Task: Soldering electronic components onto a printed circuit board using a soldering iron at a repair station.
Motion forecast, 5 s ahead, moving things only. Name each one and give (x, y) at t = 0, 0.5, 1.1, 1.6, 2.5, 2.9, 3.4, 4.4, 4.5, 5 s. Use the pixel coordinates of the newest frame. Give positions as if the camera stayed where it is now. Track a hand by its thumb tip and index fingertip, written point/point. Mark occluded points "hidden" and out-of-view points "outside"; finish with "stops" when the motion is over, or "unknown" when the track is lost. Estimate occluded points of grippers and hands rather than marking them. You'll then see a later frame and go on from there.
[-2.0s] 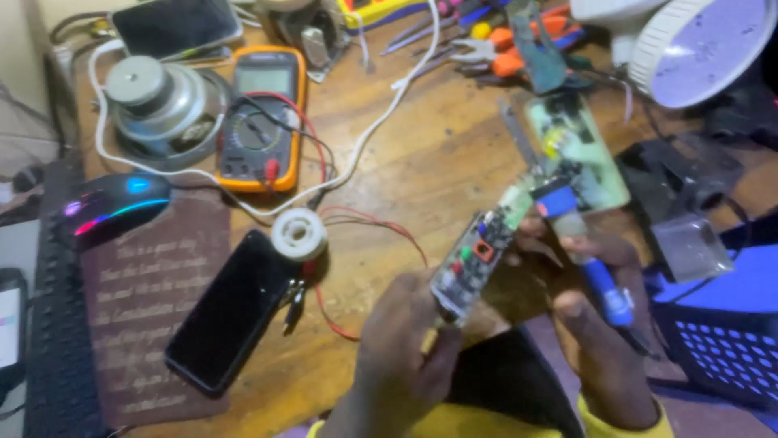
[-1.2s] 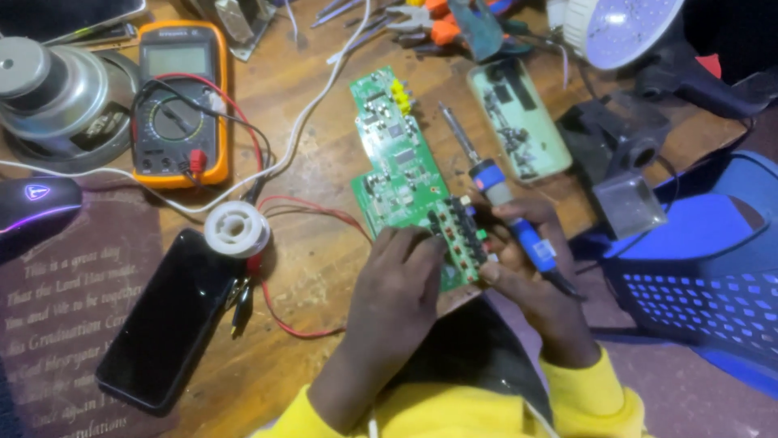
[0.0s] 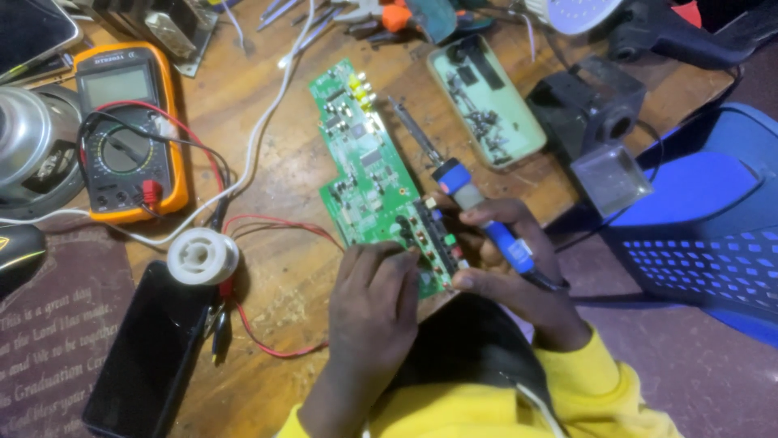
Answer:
green circuit board: (374, 183) (375, 182) (361, 183) (299, 185) (324, 201) (321, 201) (320, 199) (329, 196) stops
blue soldering iron: (468, 197) (468, 197) (449, 197) (438, 220) (410, 274) (413, 270) (414, 266) (407, 271) (411, 268) (418, 236)
left hand: (415, 263)/(415, 252) (415, 265)/(416, 261) (413, 289)/(397, 249) (315, 257)/(290, 253) (277, 255)/(267, 241) (278, 259)/(270, 232) (276, 258)/(269, 233) (283, 260)/(275, 235) stops
right hand: (456, 284)/(471, 223) (456, 285)/(471, 224) (427, 285)/(452, 224) (459, 312)/(441, 248) (431, 289)/(402, 252) (433, 283)/(409, 252) (431, 276)/(413, 247) (424, 291)/(402, 267) (428, 284)/(408, 260) (436, 235)/(420, 218)

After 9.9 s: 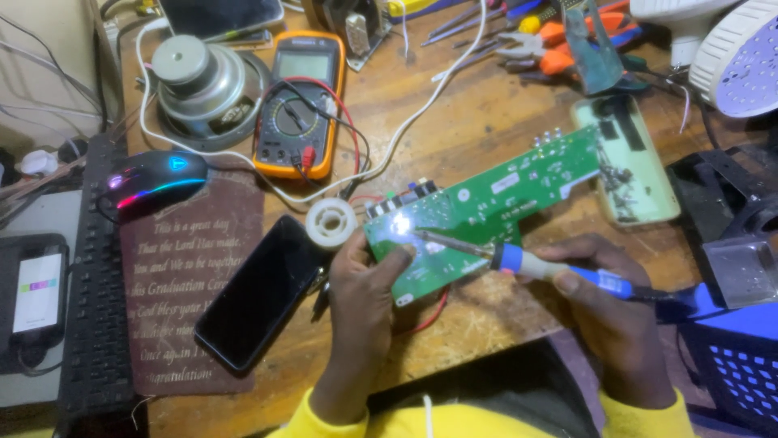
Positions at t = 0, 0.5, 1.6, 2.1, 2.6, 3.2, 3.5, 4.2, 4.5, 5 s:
green circuit board: (473, 212) (491, 217) (498, 209) (501, 210) (501, 206) stops
blue soldering iron: (536, 266) (588, 221) (575, 228) stops
left hand: (413, 248)/(409, 224) (428, 260)/(425, 243) (506, 287)/(515, 276) (506, 286)/(509, 280) (509, 290)/(508, 281) (505, 288)/(512, 286) (507, 289)/(518, 286) (515, 285)/(516, 279) (517, 284)/(515, 282) (519, 289)/(517, 291)
right hand: (557, 277)/(548, 257) (614, 257)/(603, 232) (561, 287)/(569, 239) stops

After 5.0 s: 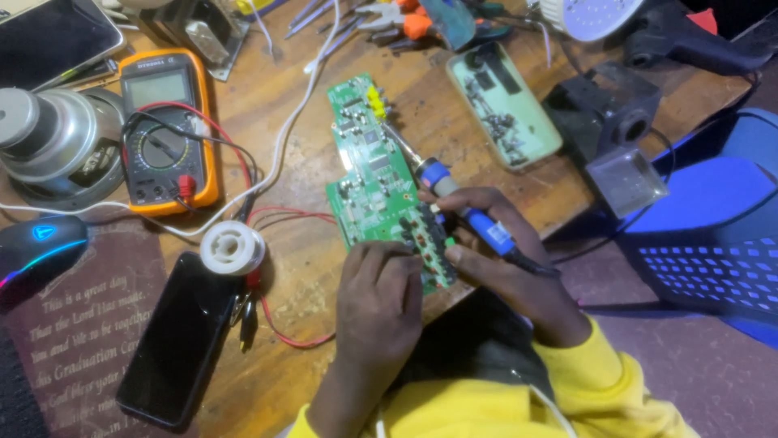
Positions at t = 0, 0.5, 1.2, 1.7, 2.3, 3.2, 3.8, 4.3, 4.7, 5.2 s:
green circuit board: (379, 185) (378, 183) (380, 183) (380, 182) (380, 184) (384, 185) (382, 185) (382, 191) (370, 199) (346, 195)
blue soldering iron: (449, 190) (448, 191) (449, 188) (449, 188) (447, 189) (453, 187) (451, 188) (448, 190) (466, 194) (482, 251)
left hand: (417, 262)/(419, 265) (421, 263)/(420, 268) (413, 259)/(416, 254) (417, 258)/(418, 257) (419, 261)/(418, 270) (421, 283)/(415, 267) (431, 298)/(421, 262) (425, 298)/(411, 258) (373, 298)/(361, 264) (333, 261)/(306, 230)
right hand: (448, 253)/(445, 204) (447, 251)/(446, 207) (447, 248)/(449, 204) (448, 247)/(449, 204) (447, 250)/(446, 207) (454, 249)/(450, 205) (451, 249)/(449, 205) (436, 259)/(440, 202) (480, 272)/(468, 219) (507, 256)/(474, 231)

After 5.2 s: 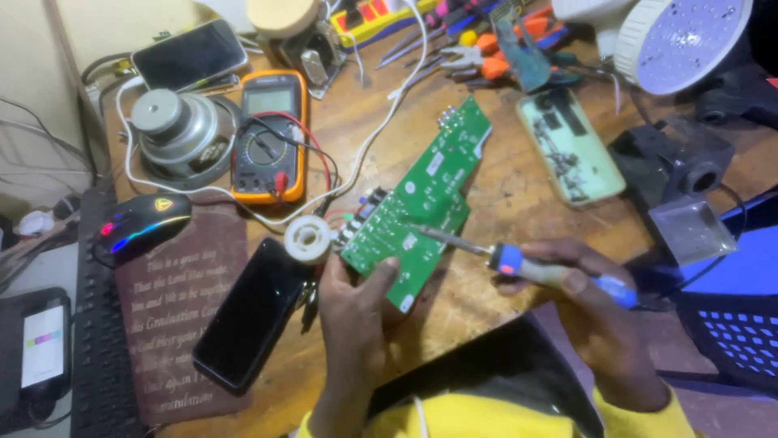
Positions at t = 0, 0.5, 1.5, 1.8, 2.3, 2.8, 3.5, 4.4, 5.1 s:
blue soldering iron: (537, 270) (500, 276) (496, 274) (494, 274) (493, 273) (488, 273) (491, 280) (494, 277) (499, 272)
left hand: (397, 260)/(375, 231) (399, 257)/(377, 221) (393, 256)/(374, 224) (391, 255)/(376, 223) (385, 254)/(371, 218) (383, 255)/(368, 214) (373, 249)/(380, 223) (376, 246)/(370, 224) (375, 247)/(371, 225)
right hand: (563, 277)/(531, 252) (525, 285)/(493, 260) (518, 281)/(488, 258) (515, 281)/(488, 262) (513, 283)/(487, 263) (507, 287)/(482, 264) (510, 288)/(481, 263) (515, 285)/(491, 261) (521, 280)/(496, 252)

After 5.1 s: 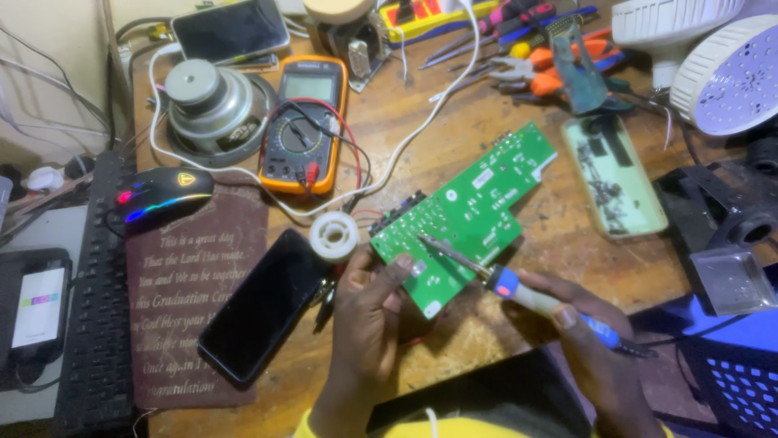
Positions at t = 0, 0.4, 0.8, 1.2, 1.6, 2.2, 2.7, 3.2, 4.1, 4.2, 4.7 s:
green circuit board: (462, 217) (464, 218) (557, 249) (525, 222) (508, 211) stops
blue soldering iron: (530, 298) (563, 273) (623, 253) (596, 254) (581, 248) (577, 248) (578, 251) (575, 249) (555, 280) stops
left hand: (408, 257)/(404, 232) (411, 265)/(405, 249) (532, 351)/(532, 322) (538, 354)/(553, 316) (511, 298)/(521, 282) (510, 286)/(518, 282) (516, 295)/(520, 295) (517, 297)/(519, 294) (526, 311)/(520, 310) (526, 313)/(519, 313) (518, 312)/(513, 302)
right hand: (556, 311)/(528, 276) (601, 293)/(576, 273) (632, 338)/(624, 263) (575, 356)/(599, 267) (555, 318)/(581, 263) (553, 325)/(580, 270) (551, 326)/(578, 271) (550, 324)/(578, 269) (537, 308)/(558, 310) (534, 308)/(555, 313) (541, 317)/(562, 309)

